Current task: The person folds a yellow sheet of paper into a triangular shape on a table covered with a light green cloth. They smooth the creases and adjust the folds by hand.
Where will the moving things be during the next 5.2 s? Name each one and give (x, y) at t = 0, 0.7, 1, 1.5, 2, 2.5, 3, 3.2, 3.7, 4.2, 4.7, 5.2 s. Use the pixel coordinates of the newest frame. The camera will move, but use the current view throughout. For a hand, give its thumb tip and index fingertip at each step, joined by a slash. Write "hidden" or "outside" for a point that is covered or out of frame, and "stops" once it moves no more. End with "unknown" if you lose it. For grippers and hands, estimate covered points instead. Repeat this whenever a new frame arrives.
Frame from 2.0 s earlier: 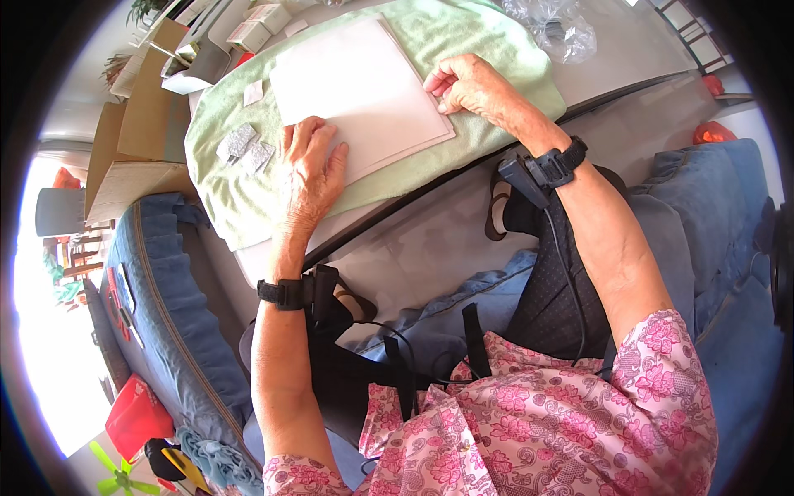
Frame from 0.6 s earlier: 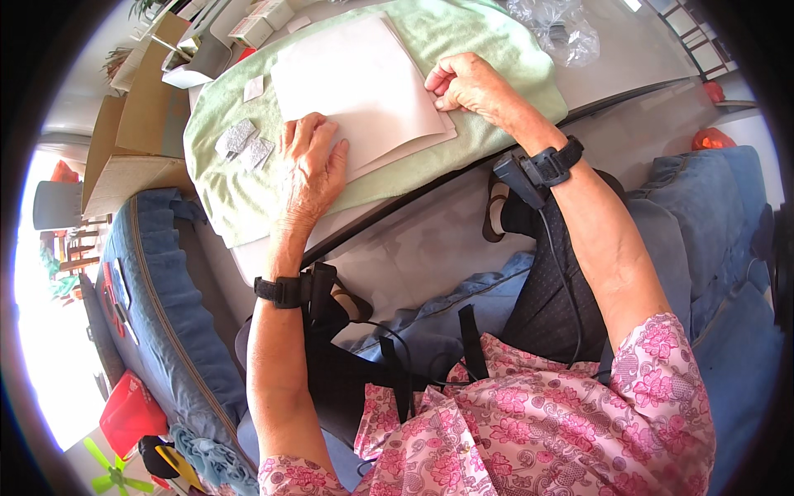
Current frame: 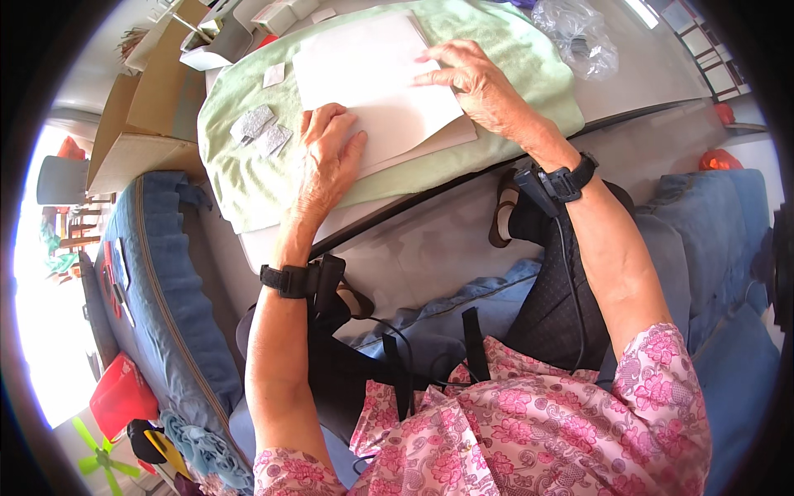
yellow and white paper sheet: (376, 92) (371, 76) (373, 76) (371, 79) stops
left hand: (358, 138)/(354, 119) (335, 141)/(333, 122) (329, 138)/(326, 125) (326, 139)/(325, 124) (335, 153)/(334, 141) (337, 158)/(335, 140) (341, 159)/(338, 137) (341, 155)/(338, 137) (341, 150)/(335, 138) (336, 144)/(330, 140) (340, 143)/(327, 156) (340, 149)/(325, 164)
right hand: (455, 91)/(412, 77) (426, 90)/(421, 81) (430, 90)/(425, 81) (436, 103)/(435, 90) (450, 111)/(444, 99) (450, 118)/(443, 104) (451, 119)/(447, 106) (451, 121)/(450, 107) (445, 112)/(455, 103) (447, 108)/(488, 109) (448, 112)/(485, 109) (456, 114)/(469, 97)

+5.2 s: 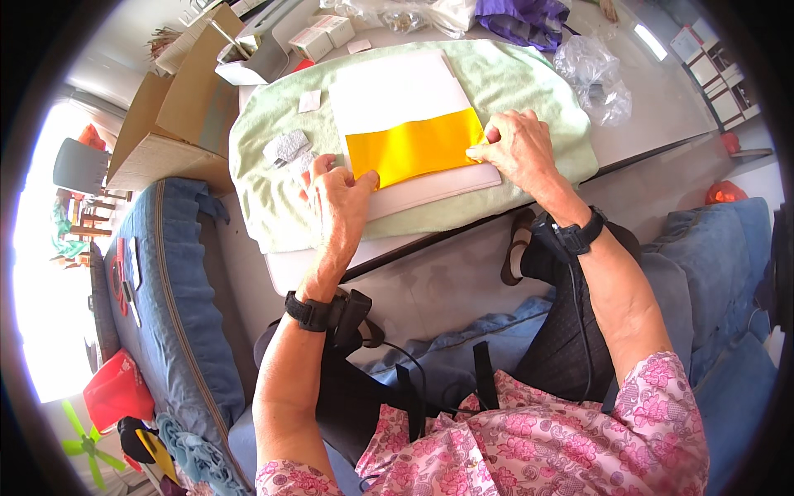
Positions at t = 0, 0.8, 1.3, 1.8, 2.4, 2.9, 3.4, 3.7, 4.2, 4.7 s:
right hand: (481, 156)/(493, 140) (412, 193)/(410, 140) (414, 199)/(414, 145) (409, 201)/(411, 143) stops

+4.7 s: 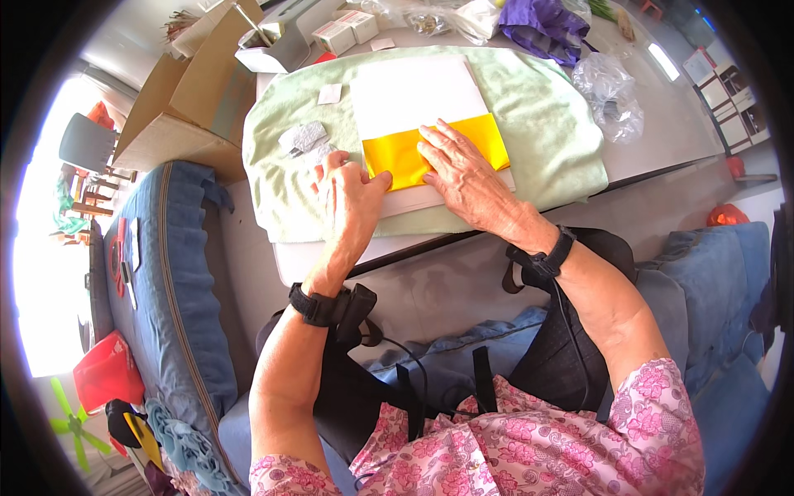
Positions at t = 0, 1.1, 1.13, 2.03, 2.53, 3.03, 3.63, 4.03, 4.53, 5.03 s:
left hand: (385, 182)/(366, 188) (414, 143)/(401, 123) (414, 143)/(402, 125) (414, 139)/(403, 129) (414, 139)/(402, 131) (415, 144)/(403, 128) (433, 165)/(411, 135) unknown

